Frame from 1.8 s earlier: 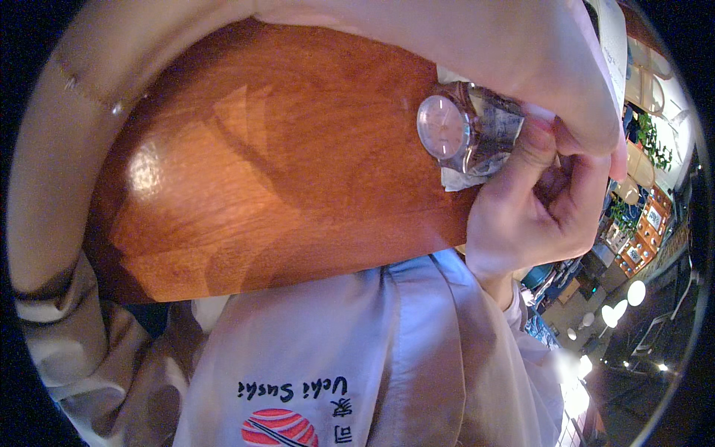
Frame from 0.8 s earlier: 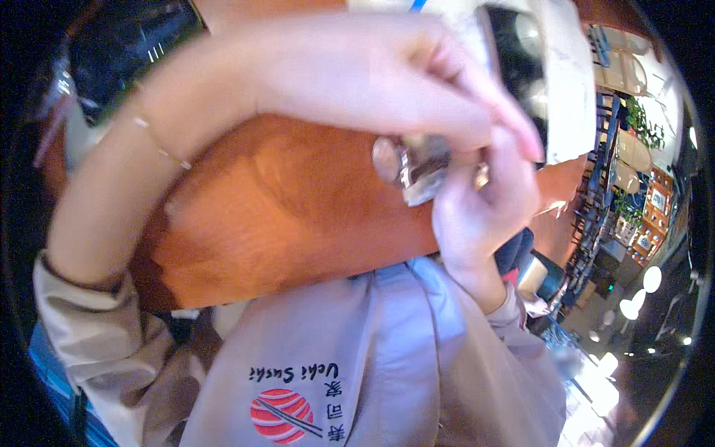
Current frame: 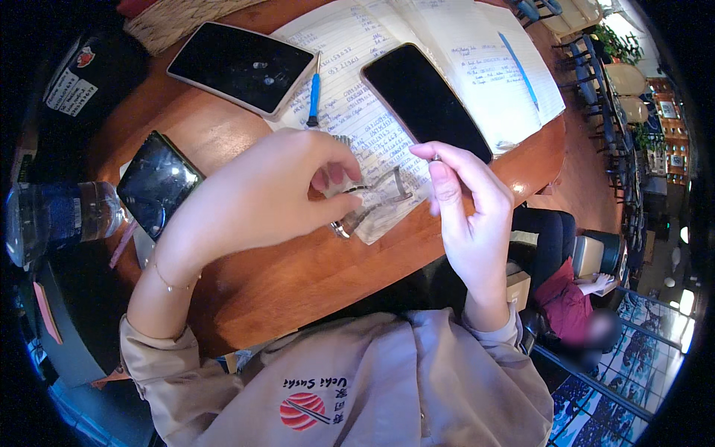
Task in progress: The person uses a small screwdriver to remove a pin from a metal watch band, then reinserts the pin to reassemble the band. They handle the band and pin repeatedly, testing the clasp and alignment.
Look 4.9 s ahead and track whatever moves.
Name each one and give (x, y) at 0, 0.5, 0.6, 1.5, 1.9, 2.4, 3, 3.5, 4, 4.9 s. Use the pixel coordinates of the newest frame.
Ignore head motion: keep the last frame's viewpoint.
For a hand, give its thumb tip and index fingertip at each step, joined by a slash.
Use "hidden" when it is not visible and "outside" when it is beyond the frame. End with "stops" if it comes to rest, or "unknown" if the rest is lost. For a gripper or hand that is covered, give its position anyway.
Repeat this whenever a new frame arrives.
silver metal wristwatch: (369, 201) (368, 204) (363, 209) (379, 210) (379, 210) (379, 211) (378, 212) (381, 212) (379, 206) (388, 207)
small silver screwdriver pin tool: (436, 161) (387, 195) (380, 199) (416, 187) (414, 188) (414, 187) hidden hidden (402, 186) (413, 173)
left hand: (348, 199)/(348, 179) (355, 209)/(351, 198) (355, 216)/(354, 203) (358, 227)/(358, 205) (364, 228)/(358, 204) (360, 229)/(357, 204) (359, 233)/(353, 208) (361, 231)/(353, 209) (361, 226)/(358, 204) (365, 223)/(363, 198)
right hand: (425, 170)/(423, 154) (408, 196)/(400, 177) (409, 205)/(395, 181) (413, 216)/(387, 191) (409, 216)/(384, 192) (412, 215)/(388, 191) (407, 225)/(382, 196) (409, 229)/(384, 195) (418, 215)/(409, 198) (397, 185)/(399, 185)

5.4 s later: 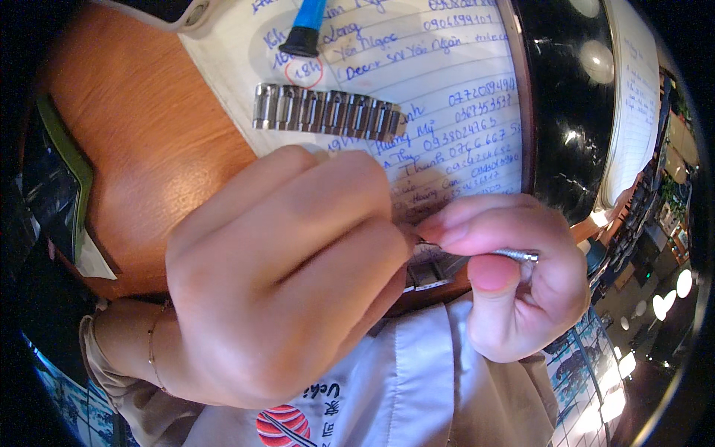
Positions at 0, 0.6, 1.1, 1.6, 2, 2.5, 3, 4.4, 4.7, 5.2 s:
silver metal wristwatch: (422, 264) (431, 269) (416, 270) (422, 265) (430, 257) (434, 255) (417, 222) hidden hidden (452, 253)
small silver screwdriver pin tool: (505, 254) (507, 255) (486, 267) (493, 229) (557, 234) (551, 209) (463, 210) hidden hidden (507, 272)
left hand: (385, 263)/(383, 241) (391, 276)/(386, 252) (369, 277)/(365, 252) (379, 268)/(386, 245) (366, 256)/(389, 232) (374, 261)/(398, 241) (360, 240)/(372, 203) (392, 287)/(397, 257) (386, 278)/(394, 253) (392, 257)/(403, 248)
right hand: (469, 287)/(462, 237) (451, 282)/(454, 240) (408, 298)/(447, 238) (438, 253)/(450, 218) (605, 300)/(530, 210) (496, 310)/(527, 208) (439, 287)/(466, 200) (410, 303)/(458, 295) (392, 293)/(451, 290) (523, 322)/(501, 265)

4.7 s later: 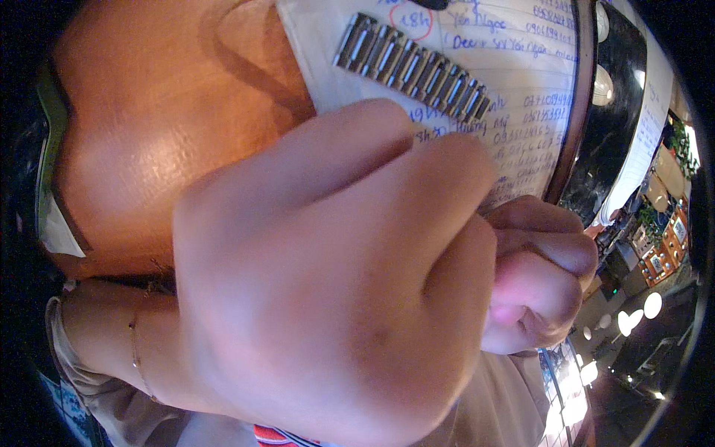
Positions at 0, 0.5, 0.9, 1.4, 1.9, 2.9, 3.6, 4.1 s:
silver metal wristwatch: hidden (488, 238) (459, 244) (450, 248) (456, 247) hidden hidden (434, 256)
small silver screwdriver pin tool: hidden (546, 267) (574, 271) (504, 273) (518, 284) hidden (552, 280) (556, 270)
left hand: (407, 265)/(433, 238) (416, 242)/(447, 233) (398, 251)/(433, 238) (401, 277)/(423, 255) (406, 277)/(428, 251) (415, 241)/(439, 220) (407, 232)/(426, 227) (434, 266)/(453, 259)
right hand: (422, 282)/(485, 282) (560, 316)/(535, 260) (590, 329)/(577, 257) (504, 315)/(518, 269) (493, 294)/(499, 269) (427, 281)/(466, 256) (559, 323)/(569, 241) (576, 306)/(571, 227)

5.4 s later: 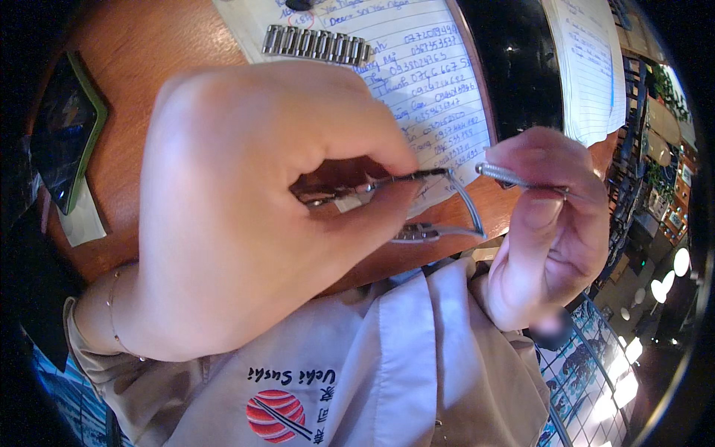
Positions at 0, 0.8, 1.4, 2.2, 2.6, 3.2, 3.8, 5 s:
silver metal wristwatch: (397, 201) (389, 153) (348, 157) (321, 123) (342, 121) (342, 121) (342, 121) (363, 129)
small silver screwdriver pin tool: (512, 179) (428, 97) (401, 90) hidden hidden (395, 80) hidden hidden
left hand: (393, 194)/(403, 169) (363, 131)/(364, 117) (349, 126)/(340, 99) (424, 79)/(439, 20) (440, 118)/(476, 33) (354, 124)/(356, 68) (502, 149)/(515, 67) (444, 151)/(446, 31)
right hand: (531, 211)/(519, 153) (427, 89)/(425, 70) (406, 86)/(394, 94) (429, 76)/(402, 47) (444, 53)/(437, 31) (425, 76)/(403, 50) (442, 80)/(432, 62) (479, 66)/(466, 43)

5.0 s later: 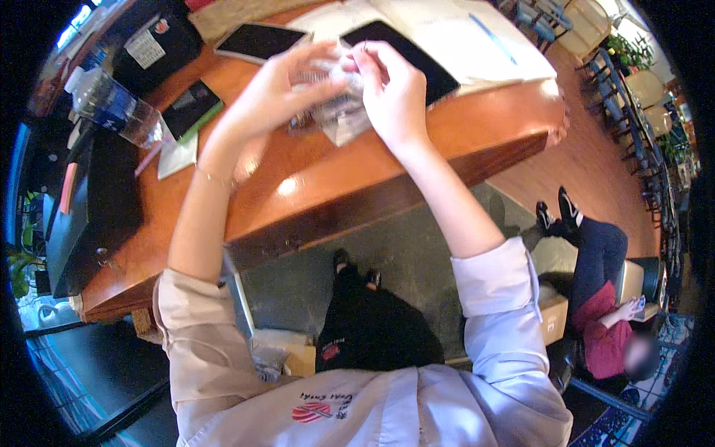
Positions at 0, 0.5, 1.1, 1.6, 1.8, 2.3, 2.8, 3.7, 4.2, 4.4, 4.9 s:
silver metal wristwatch: (326, 98) (350, 137) (482, 203) (489, 192) (491, 194) (488, 203) (489, 205) (369, 139) (340, 140) (339, 133) (342, 131)
left hand: (349, 84)/(343, 58) (358, 116)/(352, 98) (480, 162)/(498, 203) (493, 154)/(509, 175) (497, 159)/(510, 176) (495, 170)/(509, 175) (496, 176)/(510, 179) (335, 101)/(352, 124) (298, 106)/(318, 123) (290, 95)/(312, 117) (280, 84)/(301, 118)
right hand: (354, 59)/(349, 57) (380, 113)/(375, 103) (527, 200)/(504, 147) (526, 175)/(515, 112) (554, 179)/(507, 125) (548, 188)/(505, 127) (552, 192)/(507, 127) (353, 110)/(344, 79) (305, 95)/(300, 76) (311, 95)/(304, 71) (316, 84)/(307, 68)

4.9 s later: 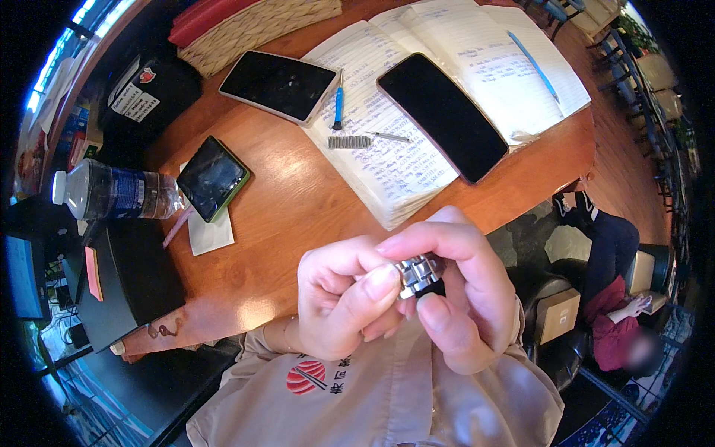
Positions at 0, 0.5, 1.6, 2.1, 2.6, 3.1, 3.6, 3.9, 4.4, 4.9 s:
silver metal wristwatch: (417, 276) (417, 271) (417, 270) (418, 269) (419, 268) (415, 263) (412, 267) (411, 239) (347, 198) (366, 183)
left hand: (370, 274)/(393, 302) (372, 265)/(397, 299) (371, 268)/(399, 293) (374, 268)/(397, 290) (377, 268)/(402, 287) (393, 259)/(400, 280) (384, 266)/(398, 282) (373, 246)/(405, 258) (336, 171)/(346, 169) (352, 182)/(350, 180)
right hand: (423, 314)/(392, 240) (423, 301)/(393, 238) (418, 299)/(400, 239) (419, 300)/(399, 235) (423, 295)/(402, 239) (422, 294)/(400, 241) (418, 285)/(384, 231) (424, 249)/(394, 211) (379, 170)/(382, 168) (353, 112)/(375, 111)

